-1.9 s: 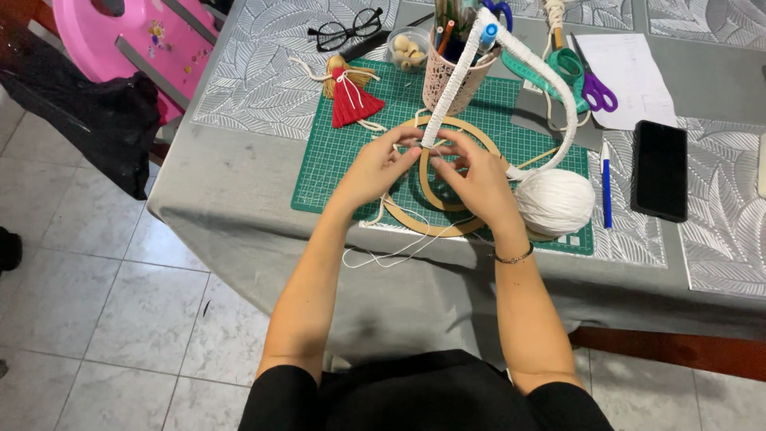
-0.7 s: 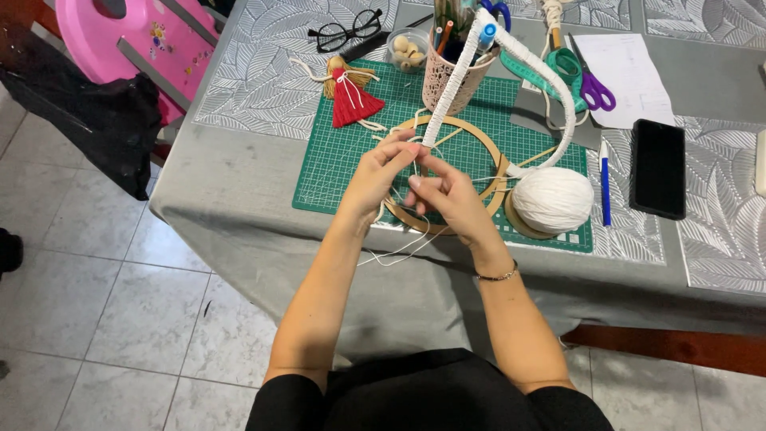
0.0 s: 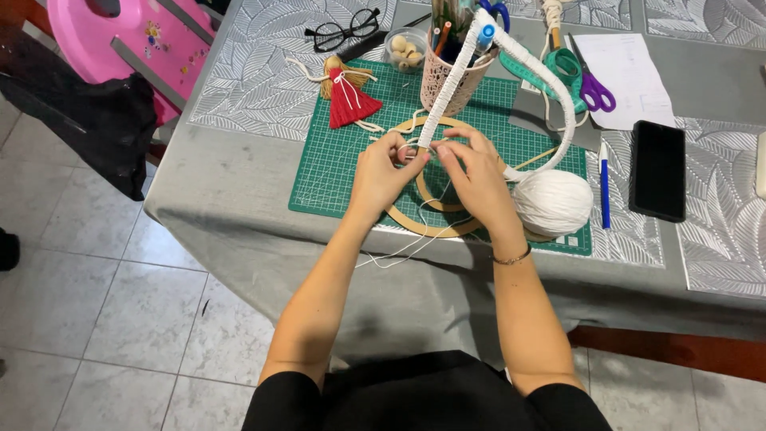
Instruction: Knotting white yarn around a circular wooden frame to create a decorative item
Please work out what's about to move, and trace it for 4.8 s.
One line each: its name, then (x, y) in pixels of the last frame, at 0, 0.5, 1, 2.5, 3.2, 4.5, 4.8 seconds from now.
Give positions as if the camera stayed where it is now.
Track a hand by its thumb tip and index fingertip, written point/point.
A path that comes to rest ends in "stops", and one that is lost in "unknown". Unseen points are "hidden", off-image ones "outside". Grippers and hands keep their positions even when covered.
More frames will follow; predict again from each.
white yarn strand: (424, 211) (423, 211) (422, 210) (418, 213) (423, 212) (446, 155) (418, 155)
left hand: (428, 157)/(401, 163) (426, 158)/(402, 163) (407, 149)/(407, 158) (398, 144)/(389, 129) (413, 161)/(410, 160) (410, 157)/(413, 153) (422, 158)/(422, 152)
right hand: (442, 149)/(430, 145) (441, 155)/(435, 171) (424, 158)/(422, 152) (411, 148)/(413, 152) (417, 149)/(418, 157) (485, 148)/(492, 150) (437, 165)/(435, 143)

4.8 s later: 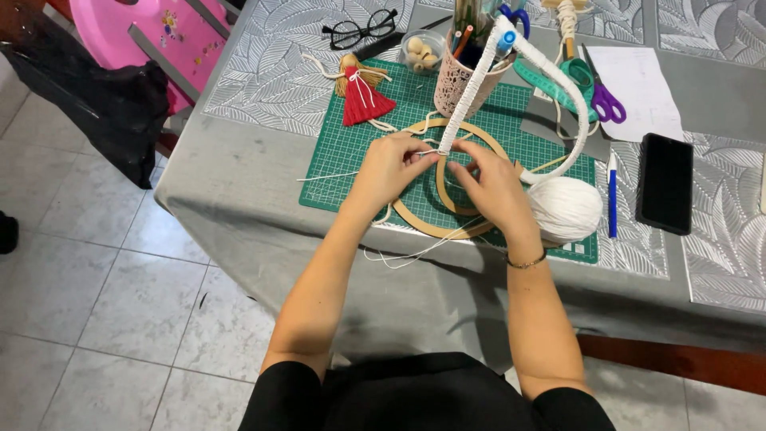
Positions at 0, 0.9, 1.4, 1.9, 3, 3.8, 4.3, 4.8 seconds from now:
white yarn strand: (431, 156) (435, 154) (421, 170) (406, 196) (406, 203) (405, 214) (410, 218) (413, 222)
left hand: (435, 158)/(434, 152) (419, 149)/(419, 154) (464, 184)/(464, 188) (393, 150)/(379, 174) (420, 167)/(425, 163) (442, 167)/(439, 156) (442, 162)/(438, 144) (436, 159)/(433, 139)
right hand: (449, 166)/(449, 145) (452, 158)/(453, 159) (441, 157)/(441, 158) (433, 162)/(447, 158) (435, 161)/(449, 158) (437, 161)/(451, 158) (440, 160)/(439, 149) (444, 161)/(446, 158)

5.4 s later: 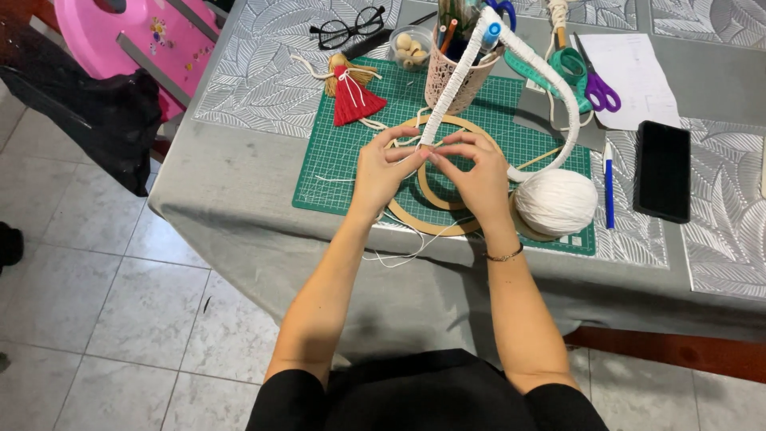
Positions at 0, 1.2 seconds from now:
right hand: (429, 155)/(434, 150) (451, 156)/(456, 116)

